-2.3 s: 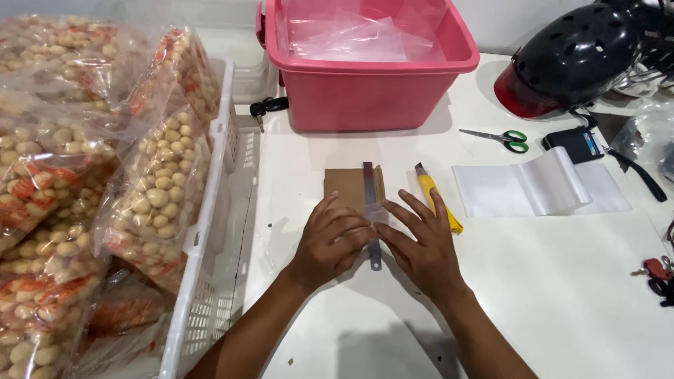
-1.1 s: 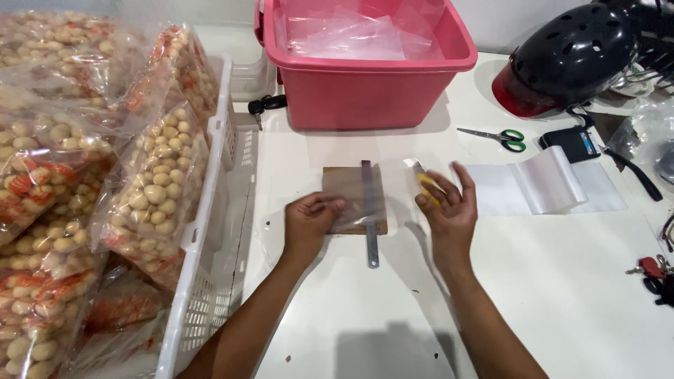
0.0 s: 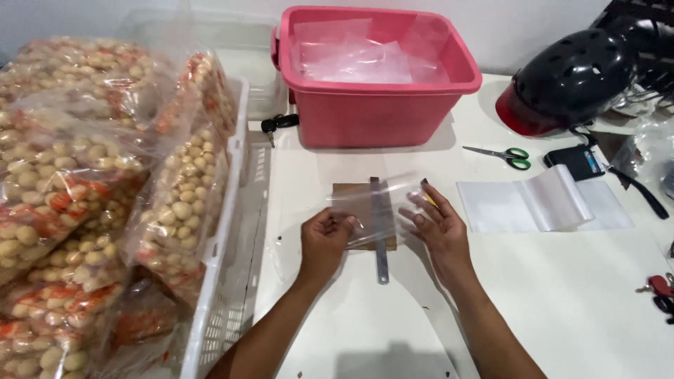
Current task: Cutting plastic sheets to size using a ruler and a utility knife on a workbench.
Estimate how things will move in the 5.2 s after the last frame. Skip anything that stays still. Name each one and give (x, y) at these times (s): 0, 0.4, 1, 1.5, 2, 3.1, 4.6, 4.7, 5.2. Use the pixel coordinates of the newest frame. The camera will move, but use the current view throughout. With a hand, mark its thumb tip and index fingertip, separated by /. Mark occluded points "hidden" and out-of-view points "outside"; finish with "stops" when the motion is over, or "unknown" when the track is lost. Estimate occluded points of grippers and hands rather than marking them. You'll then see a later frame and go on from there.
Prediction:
small clear plastic piece: (377, 208) (402, 141) (369, 12) (364, 57) stops
steel ruler: (379, 230) (379, 230) (379, 227) (378, 228) (379, 223) (340, 216) (339, 205) (337, 204) (332, 204)
yellow utility knife: (434, 203) (434, 203) (434, 203) (434, 203) (442, 212) (449, 204) (473, 254) (451, 247) (451, 247)
long folded strip of translucent plastic: (546, 203) (546, 203) (546, 203) (546, 203) (546, 203) (546, 203) (546, 203) (546, 203) (503, 202)
left hand: (354, 216)/(354, 211) (358, 219)/(358, 208) (387, 245)/(379, 233) (379, 246)/(379, 233) (371, 243)/(385, 225) (367, 231)/(351, 207) (371, 237)/(373, 223) (373, 238)/(372, 225) (378, 243)/(369, 223)
right hand: (416, 214)/(424, 186) (441, 151)/(448, 147) outside (440, 88)/(440, 80) (431, 227)/(447, 199) (418, 217)/(428, 203) (435, 236)/(443, 220) (418, 219)/(418, 199) (389, 187)/(372, 172)

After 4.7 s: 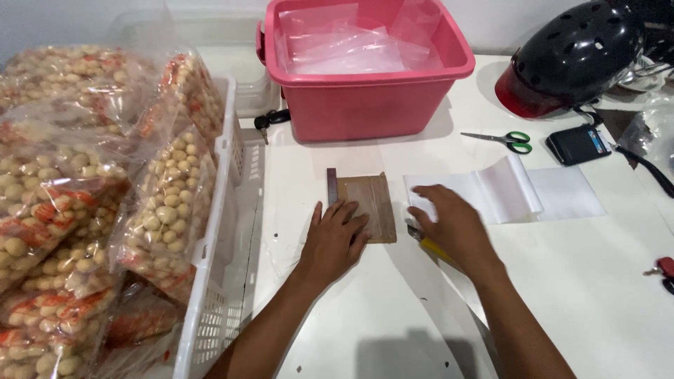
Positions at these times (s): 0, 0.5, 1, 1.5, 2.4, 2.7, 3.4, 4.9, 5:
long folded strip of translucent plastic: (508, 194) (496, 194) (498, 196) (499, 196) (499, 196) (496, 196) (496, 196) (486, 194) (485, 195)
left hand: (369, 233)/(368, 220) (374, 239)/(365, 218) (376, 241)/(365, 217) (375, 242)/(365, 218) (376, 243)/(364, 220) (376, 242)/(364, 218) (375, 242)/(365, 219) (357, 220)/(355, 208) (357, 217)/(348, 203)
right hand: (413, 213)/(414, 193) (385, 181)/(368, 167) (371, 180)/(363, 166) (374, 162)/(375, 147) (383, 131)/(384, 114) (348, 179)/(347, 169) (348, 184)/(347, 168) (366, 225)/(367, 201) (364, 225)/(365, 202)

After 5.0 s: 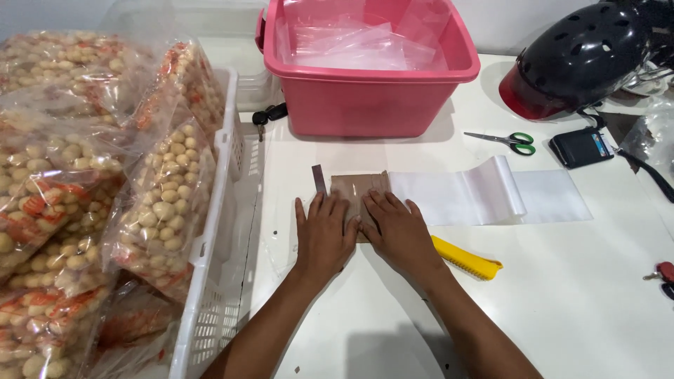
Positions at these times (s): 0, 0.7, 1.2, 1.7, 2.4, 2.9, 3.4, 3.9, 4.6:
steel ruler: (321, 193) (300, 215) (300, 215) (300, 215) (300, 215) (300, 215) (300, 215) (295, 220) (352, 314)
long folded strip of translucent plastic: (489, 195) (483, 196) (482, 197) (498, 198) (582, 172) (611, 197) stops
left hand: (356, 215)/(347, 201) (365, 224)/(364, 204) (345, 221)/(356, 190) (357, 218)/(351, 202) (355, 218)/(353, 194) (353, 221)/(351, 194) (348, 218)/(345, 189) (343, 216)/(344, 191) (364, 234)/(345, 190)
right hand: (364, 224)/(364, 200) (361, 223)/(357, 203) (358, 223)/(358, 202) (410, 215)/(405, 200) (509, 213)/(503, 196) (501, 212)/(517, 184) (356, 259)/(357, 256) (344, 306)/(327, 283) outside

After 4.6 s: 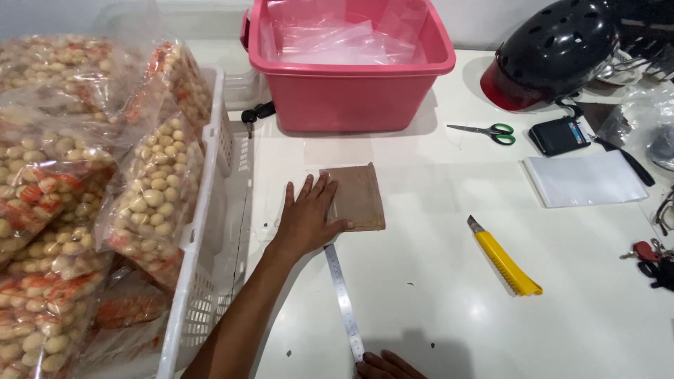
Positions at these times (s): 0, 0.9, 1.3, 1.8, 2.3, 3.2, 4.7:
steel ruler: (343, 300) (345, 301) (346, 305) (346, 305) (346, 305) (357, 342) (370, 214)
left hand: (352, 223)/(334, 182) (338, 219)/(328, 178) (338, 210)/(331, 184) (335, 208)/(331, 185) (339, 206)/(332, 183) (339, 208)/(333, 183) (345, 205)/(340, 189)
right hand: outside/(351, 375) (361, 341)/(360, 337) (355, 235)/(348, 166) (351, 237)/(344, 161) (357, 234)/(362, 171) outside/(354, 359) (360, 253)/(359, 215)

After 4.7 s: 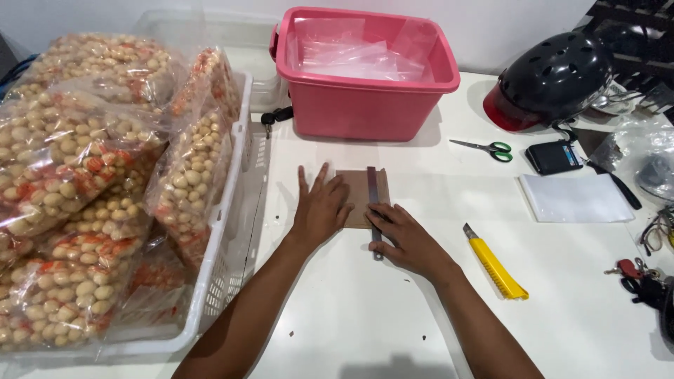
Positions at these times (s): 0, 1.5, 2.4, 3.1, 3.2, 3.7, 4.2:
left hand: (352, 203)/(349, 189) (376, 212)/(379, 195) (374, 203)/(376, 189) (373, 206)/(374, 189) (374, 204)/(371, 185) (370, 202)/(390, 180) (364, 196)/(349, 179)
right hand: (364, 246)/(365, 212) (365, 264)/(378, 221) (377, 244)/(377, 211) (375, 242)/(375, 210) stops

